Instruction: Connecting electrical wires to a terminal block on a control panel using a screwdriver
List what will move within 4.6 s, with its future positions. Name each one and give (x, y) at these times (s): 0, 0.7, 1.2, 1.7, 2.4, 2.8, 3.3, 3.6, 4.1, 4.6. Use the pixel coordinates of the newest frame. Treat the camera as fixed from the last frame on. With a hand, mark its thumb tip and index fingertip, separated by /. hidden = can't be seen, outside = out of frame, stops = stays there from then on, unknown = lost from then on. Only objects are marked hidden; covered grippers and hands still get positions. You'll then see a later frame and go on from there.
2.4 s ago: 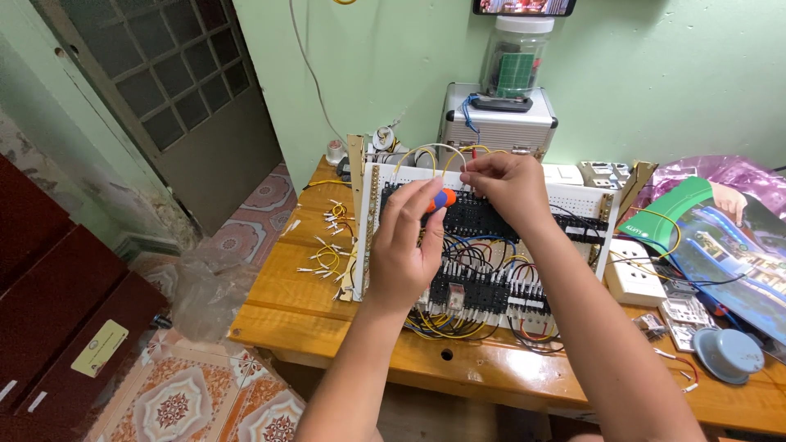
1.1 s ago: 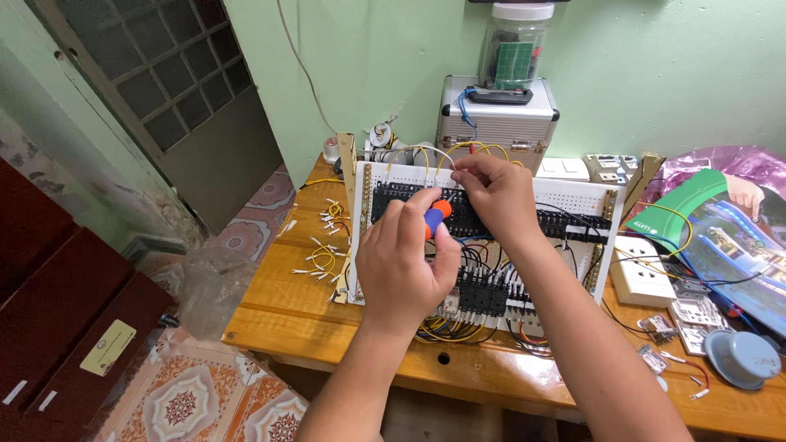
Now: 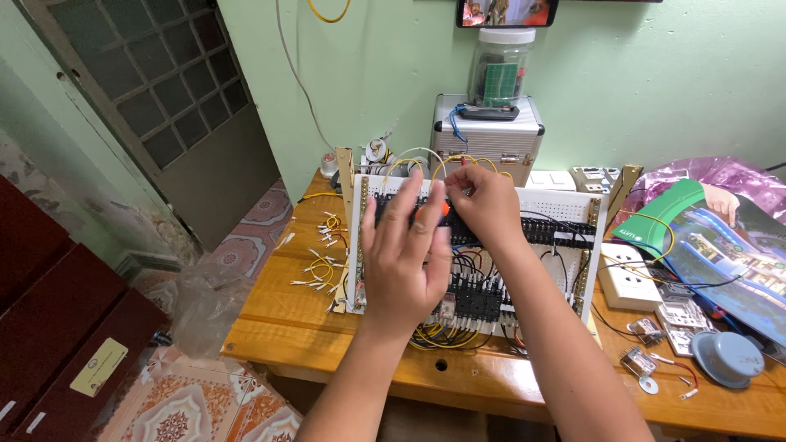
orange and blue screwdriver: (442, 210) (438, 213) (430, 213) (422, 214) (434, 218) (437, 218) (441, 218) (427, 213) hidden hidden
left hand: (441, 228)/(444, 183) (433, 230)/(439, 191) (461, 235)/(448, 199) (437, 225)/(448, 194) (449, 229)/(452, 209) (451, 225)/(451, 204) (445, 229)/(439, 188) (436, 226)/(448, 206) (245, 214)/(242, 185) (339, 243)/(329, 249)

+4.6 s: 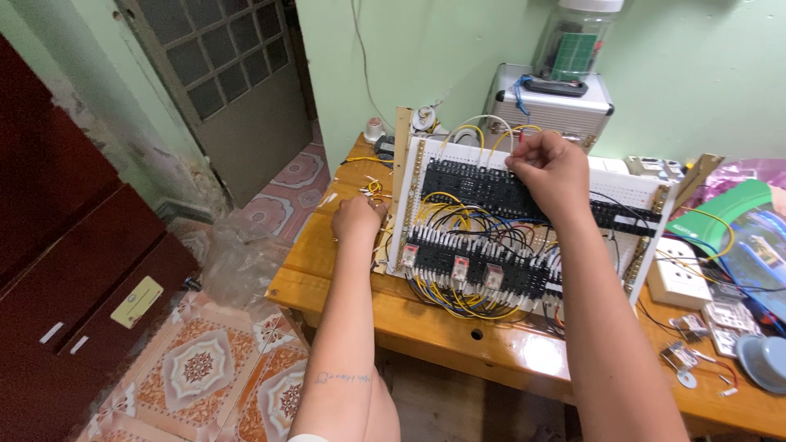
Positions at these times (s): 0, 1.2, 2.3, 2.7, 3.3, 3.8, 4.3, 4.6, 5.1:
orange and blue screwdriver: hidden (455, 209) (500, 212) (486, 208) (515, 177) (545, 182) (527, 150) (531, 157) (522, 162)
short black jumper wire: hidden (508, 183) (552, 184) (534, 185) (582, 153) (606, 149) (615, 128) (571, 141) (532, 156)
left hand: (385, 206)/(374, 211) (500, 194)/(495, 193) (530, 195)/(534, 190) (526, 192)/(517, 188) (557, 167)/(555, 168) (593, 174)/(587, 176) (530, 147)/(539, 72) (544, 152)/(547, 119) (514, 180)/(522, 164)
right hand: (511, 164)/(513, 153) (517, 173)/(501, 161) (571, 182)/(564, 179) (546, 187)/(534, 180) (588, 169)/(578, 162) (593, 168)/(592, 163) (601, 139)/(600, 142) (554, 146)/(557, 140) (517, 157)/(520, 148)

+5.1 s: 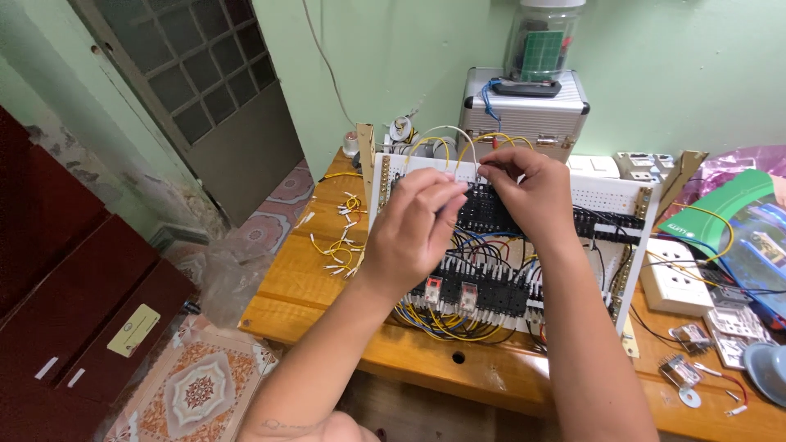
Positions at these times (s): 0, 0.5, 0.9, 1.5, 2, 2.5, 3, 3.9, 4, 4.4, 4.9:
orange and blue screwdriver: (466, 182) (459, 186) (454, 189) (467, 191) (465, 190) (457, 190) (466, 196) (468, 193) (468, 196) (464, 198) (463, 191)
left hand: (460, 201)/(464, 185) (489, 186)/(473, 164) (473, 186)/(449, 138) (490, 182)/(462, 134) (483, 186)/(464, 142) (457, 195)/(451, 129) (465, 218)/(480, 143) (455, 211)/(483, 151) (460, 214)/(486, 146) (503, 213)/(462, 146) (480, 204)/(474, 161)
right hand: (482, 168)/(483, 158) (486, 170)/(481, 161) (484, 171)/(478, 167) (488, 176)/(474, 164) (482, 173)/(472, 170) (475, 171)/(472, 169) (476, 172)/(476, 171) stops

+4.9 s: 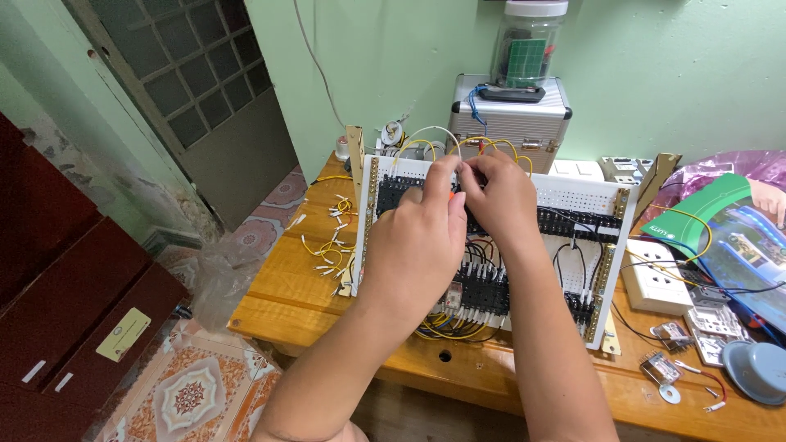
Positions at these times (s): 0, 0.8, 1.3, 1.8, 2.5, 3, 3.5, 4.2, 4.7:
orange and blue screwdriver: (443, 189) (441, 175) (467, 188) (472, 203) (473, 206) (467, 197) stops
left hand: (460, 202)/(454, 161) (450, 176)/(447, 153) (475, 190)/(480, 169) (481, 209)/(482, 169) (475, 220)/(487, 162) (478, 206)/(472, 156) (468, 199)/(460, 155) (467, 199)/(461, 160) (469, 203)/(463, 163)
right hand: (463, 169)/(458, 177) (484, 180)/(473, 160) (486, 171)/(486, 155) (483, 164)/(477, 153) (482, 169)/(482, 150) (473, 176)/(476, 157) (476, 177)/(476, 153) (482, 173)/(482, 139) (480, 177)/(475, 136)

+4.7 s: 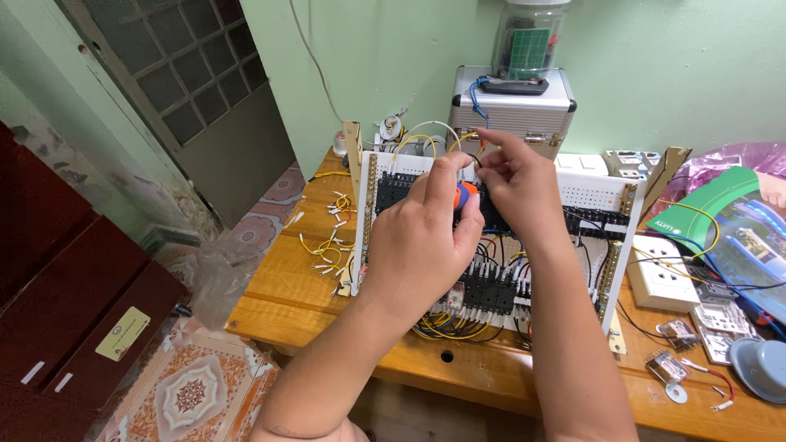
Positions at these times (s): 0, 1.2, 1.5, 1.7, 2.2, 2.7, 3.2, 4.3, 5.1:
orange and blue screwdriver: (464, 196) hidden hidden (483, 215) (475, 206) (471, 200) hidden (471, 206) (274, 184)
left hand: (471, 199)/(465, 158) (473, 218)/(515, 186) (498, 228)/(530, 210) (511, 241)/(527, 221) (489, 225)/(511, 209) (476, 211)/(505, 206) (470, 218)/(517, 196) (488, 221)/(507, 214) (302, 166)/(277, 98)
right hand: (481, 172)/(477, 129) (483, 176)/(474, 141) (479, 178)/(476, 140) (486, 174)/(489, 149) (483, 175)/(478, 166) (484, 174)/(477, 166) (478, 177)/(475, 167) (481, 173)/(476, 164) (487, 176)/(482, 166)

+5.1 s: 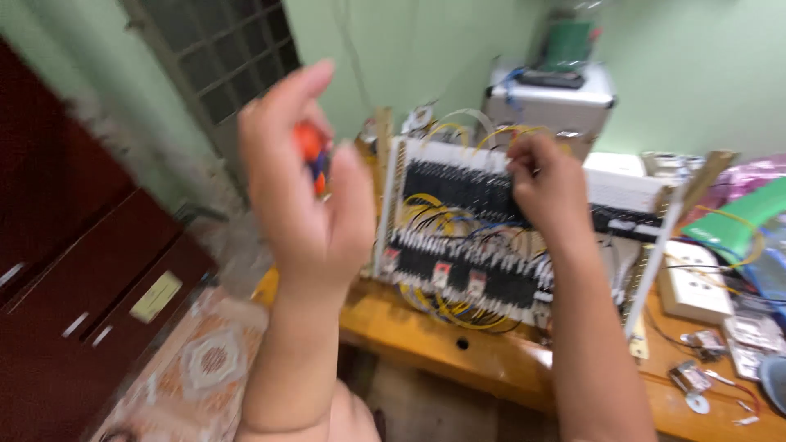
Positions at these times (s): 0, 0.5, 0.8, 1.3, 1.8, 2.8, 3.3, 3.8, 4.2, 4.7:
orange and blue screwdriver: (313, 157) (297, 274) (299, 263) (331, 269) (395, 279) (466, 218) (498, 192) (490, 236) (491, 232) (494, 239)
short yellow jumper wire: hidden hidden hidden (359, 195) (524, 233) (595, 161) (580, 162) (589, 148) (576, 145) (595, 147)
left hand: (340, 142)/(323, 74) (344, 229)/(356, 222) (349, 232)/(357, 233) (344, 194)/(345, 197) (510, 233)/(511, 229) (568, 190)/(567, 165) (537, 179)/(540, 173) (553, 182)/(557, 196) (541, 163)/(540, 185) (549, 179)/(553, 190)
right hand: (516, 169)/(512, 159) (561, 154)/(545, 149) (618, 153)/(603, 151) (633, 166)/(614, 164) (525, 256)/(515, 221) (608, 184)/(604, 165) (592, 183)/(585, 165) (590, 169)/(595, 149) (585, 170)/(587, 149) (581, 165)/(574, 150)

